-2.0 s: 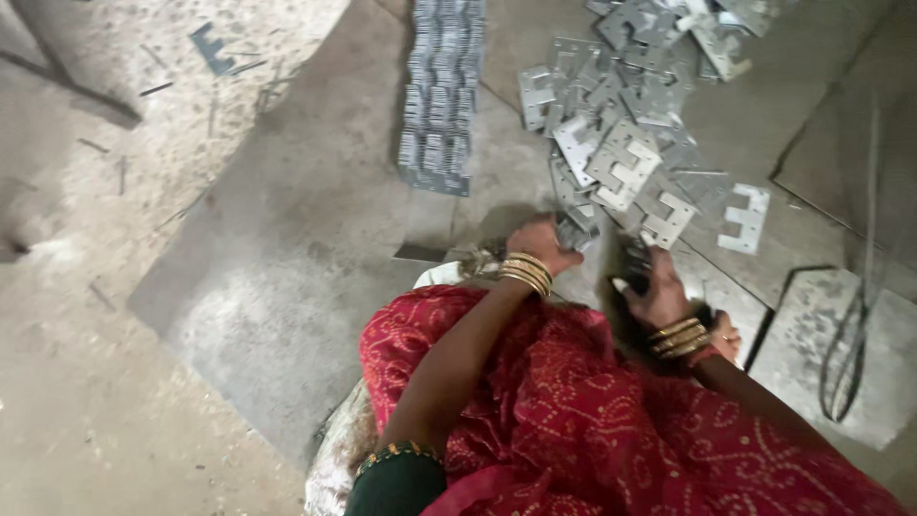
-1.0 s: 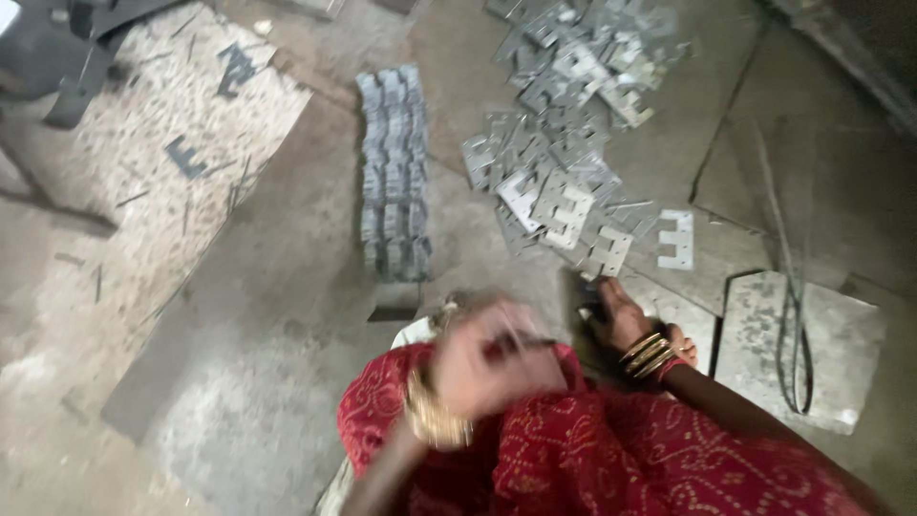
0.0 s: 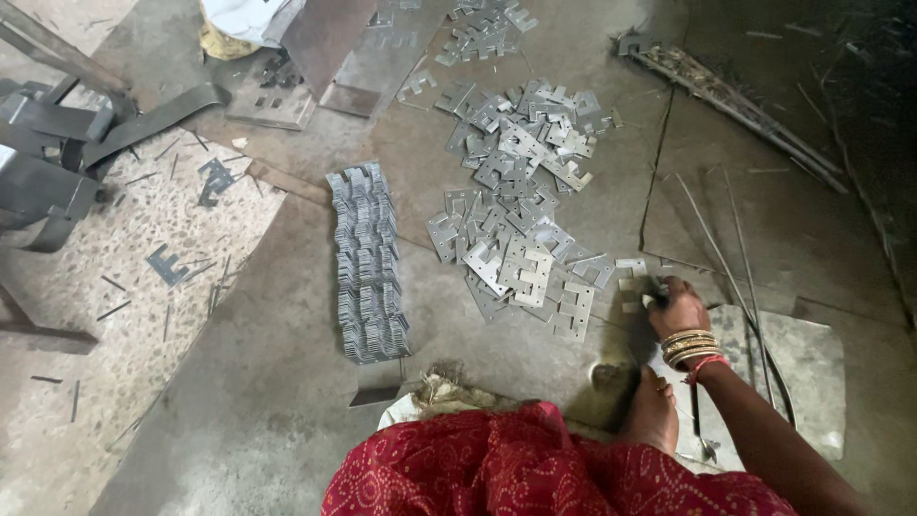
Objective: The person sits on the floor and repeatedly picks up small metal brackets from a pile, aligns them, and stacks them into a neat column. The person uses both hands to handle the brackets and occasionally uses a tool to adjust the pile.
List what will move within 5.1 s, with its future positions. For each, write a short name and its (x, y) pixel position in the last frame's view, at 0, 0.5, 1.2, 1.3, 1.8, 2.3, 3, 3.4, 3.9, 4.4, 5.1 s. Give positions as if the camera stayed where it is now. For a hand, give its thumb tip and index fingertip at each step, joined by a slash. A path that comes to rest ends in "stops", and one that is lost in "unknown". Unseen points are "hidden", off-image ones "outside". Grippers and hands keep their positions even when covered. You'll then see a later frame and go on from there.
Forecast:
thick stack of metal brackets: hidden hidden hidden hidden hidden hidden (487, 283) (485, 276) (492, 306) (483, 297) (471, 333)
E-shaped metal bracket: (632, 282) (632, 282) (634, 278) (634, 277) (627, 274) (562, 195) hidden hidden hidden hidden hidden
left hand: (660, 370)/(672, 386) (647, 347)/(663, 363) (666, 365)/(679, 377) (668, 360)/(680, 371) (696, 385)/(698, 382) (530, 413)/(528, 366) (491, 286)/(473, 282) (492, 277)/(473, 281) (496, 313)/(485, 310) (478, 319)/(475, 312) (446, 314)/(465, 310)
right hand: (652, 303)/(667, 282) (654, 304)/(668, 283) (634, 292)/(657, 267) (634, 290)/(658, 267) (637, 281)/(646, 266) (572, 210)/(562, 192) (587, 289)/(565, 278) (582, 293)/(578, 271) (553, 318)/(546, 299) (588, 315)/(584, 300) (586, 316)/(578, 297)

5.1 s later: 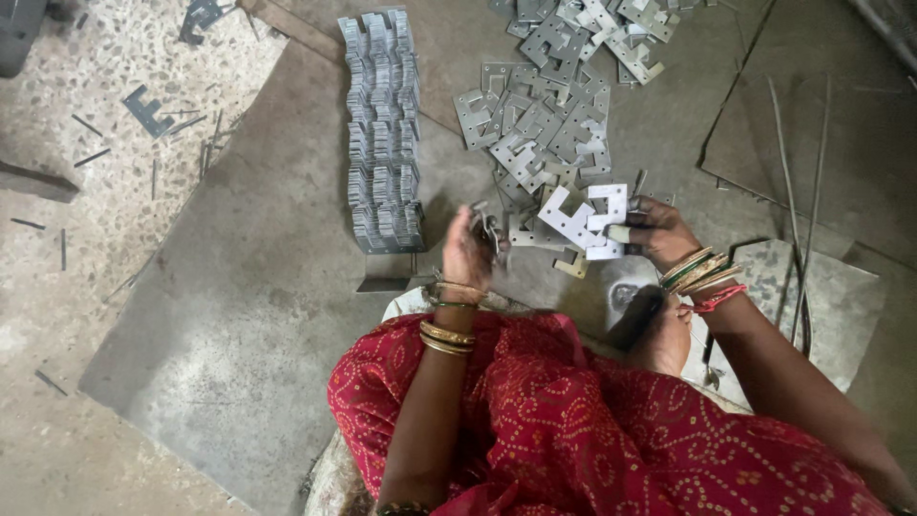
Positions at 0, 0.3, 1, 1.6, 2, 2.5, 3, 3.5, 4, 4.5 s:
thick stack of metal brackets: (489, 234) (488, 262) (520, 275) (508, 250) (510, 251) (481, 258) (491, 258) (501, 252) (510, 253) (500, 253)
left hand: (465, 209)/(484, 208) (466, 220)/(505, 216) (489, 218)/(513, 259) (473, 219)/(492, 215) (476, 223)/(503, 230) (437, 217)/(481, 221) (483, 231)/(497, 231) (490, 230)/(513, 228) (473, 221)/(515, 224) (476, 217)/(514, 229)
right hand: (617, 232)/(611, 211) (621, 227)/(615, 208) (596, 224)/(591, 209) (580, 233)/(574, 212) (552, 245)/(552, 230) (565, 244)/(549, 216) (577, 221)/(565, 201) (580, 241)/(544, 214) (583, 233)/(546, 206) (580, 225)/(559, 209)

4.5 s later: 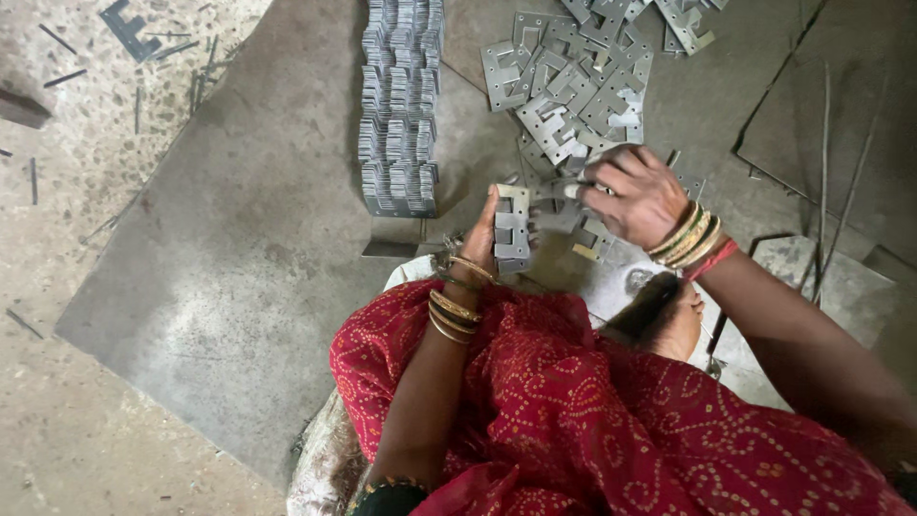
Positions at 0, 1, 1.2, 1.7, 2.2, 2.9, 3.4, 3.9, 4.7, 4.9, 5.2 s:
thick stack of metal brackets: (512, 224) (526, 225) (520, 226) (518, 228) (518, 227) (524, 240) (522, 239) (523, 245) (516, 229) stops
left hand: (490, 183)/(528, 199) (482, 187)/(530, 195) (517, 203)/(519, 195) (481, 190)/(530, 194) (491, 194)/(523, 195) (499, 193)/(527, 203) (498, 185)/(541, 214) (519, 205)/(541, 213) (523, 204)/(525, 198) (501, 192)/(532, 195) (489, 189)/(514, 194)
right hand: (601, 200)/(581, 182) (596, 198)/(582, 170) (603, 207)/(597, 170) (607, 182)/(564, 158) (602, 181)/(586, 154) (601, 215)/(609, 162) (598, 201)/(588, 175) (680, 203)/(699, 173) (734, 224)/(753, 192) (654, 230)/(654, 199) (642, 244)/(616, 216)

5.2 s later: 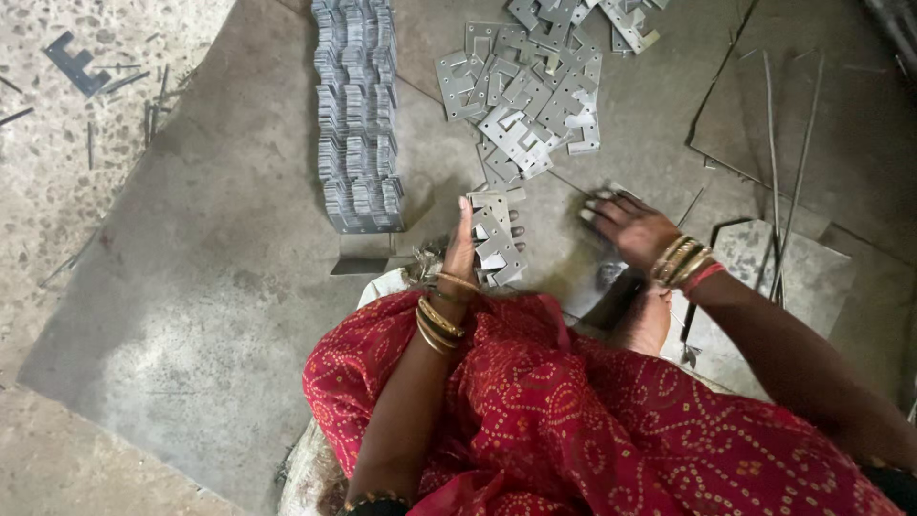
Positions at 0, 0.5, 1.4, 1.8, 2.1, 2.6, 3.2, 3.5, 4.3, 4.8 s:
left hand: (459, 199)/(486, 201) (475, 200)/(515, 211) (461, 201)/(498, 199) (442, 203)/(505, 199) (445, 201)/(504, 203) (459, 201)/(501, 204) (469, 206)/(512, 211) (480, 210)/(507, 211) (466, 204)/(513, 217) (473, 215)/(505, 222)
right hand: (616, 241)/(589, 216) (581, 218)/(569, 191) (576, 192)/(559, 166) (595, 184)/(563, 173) (583, 186)/(555, 175) (596, 194)/(567, 184) (608, 180)/(612, 146) (591, 204)/(580, 176) (555, 217)/(546, 186) (607, 150)/(618, 129)

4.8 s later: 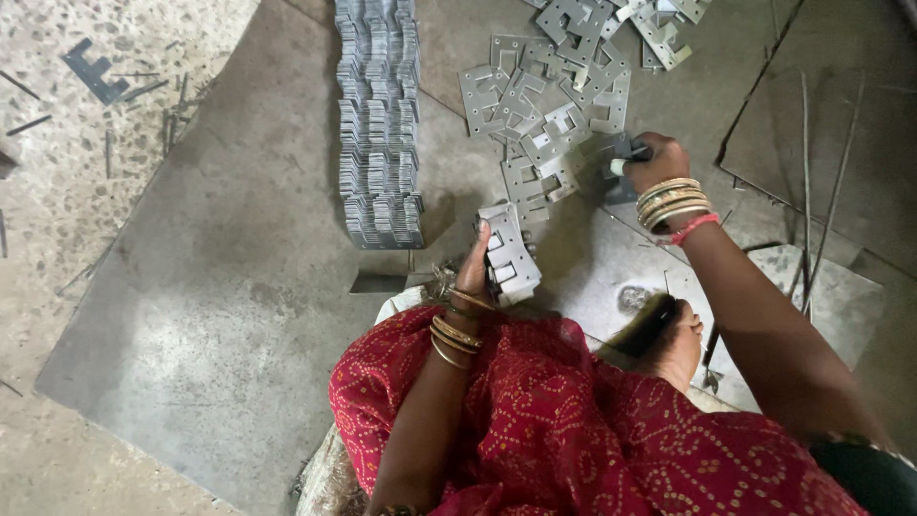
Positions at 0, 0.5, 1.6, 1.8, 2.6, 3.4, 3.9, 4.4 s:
left hand: (482, 223)/(513, 229) (479, 224)/(512, 225) (490, 226)/(519, 227) (510, 238)/(527, 238) (486, 217)/(509, 219) (477, 221)/(506, 221) (476, 215)/(509, 213) (508, 238)/(521, 222)
right hand: (615, 161)/(627, 141) (570, 160)/(543, 132) (556, 229)/(550, 216) (559, 195)/(585, 169) (555, 244)/(573, 205) (582, 186)/(611, 152) (617, 243)/(598, 217) (585, 243)/(570, 214)

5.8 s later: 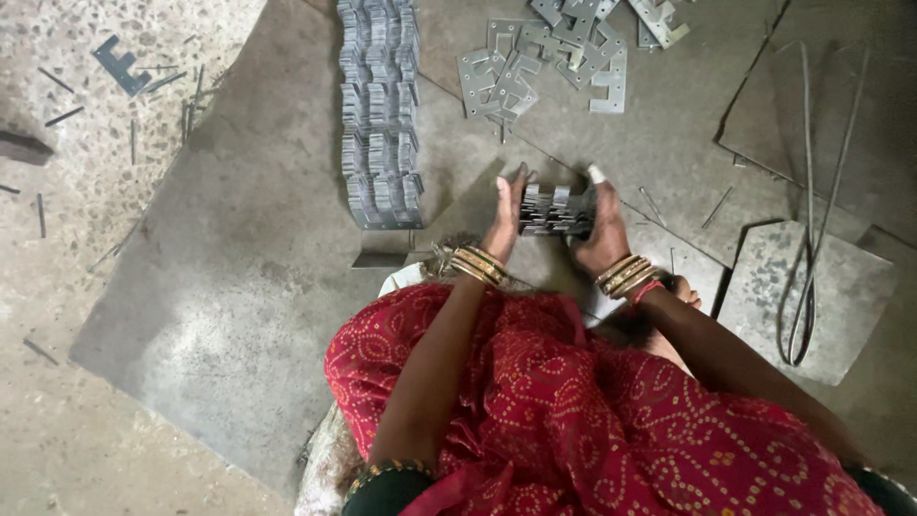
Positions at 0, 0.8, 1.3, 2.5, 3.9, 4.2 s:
long metal tongs: (820, 215) (820, 215) (820, 215) hidden (829, 215) (763, 44)
thick stack of metal brackets: (553, 211) (553, 219) (554, 215) (409, 209) (391, 218) (391, 218)
left hand: (497, 178)/(521, 162) (514, 200)/(530, 181) (427, 225)/(401, 157) (377, 172)/(364, 160) (370, 181)/(361, 172) (408, 200)/(328, 175)
right hand: (567, 233)/(592, 173) (573, 247)/(587, 187) (582, 239)/(578, 180) (437, 230)/(428, 173) (809, 264)/(822, 260) (736, 105)/(761, 99)

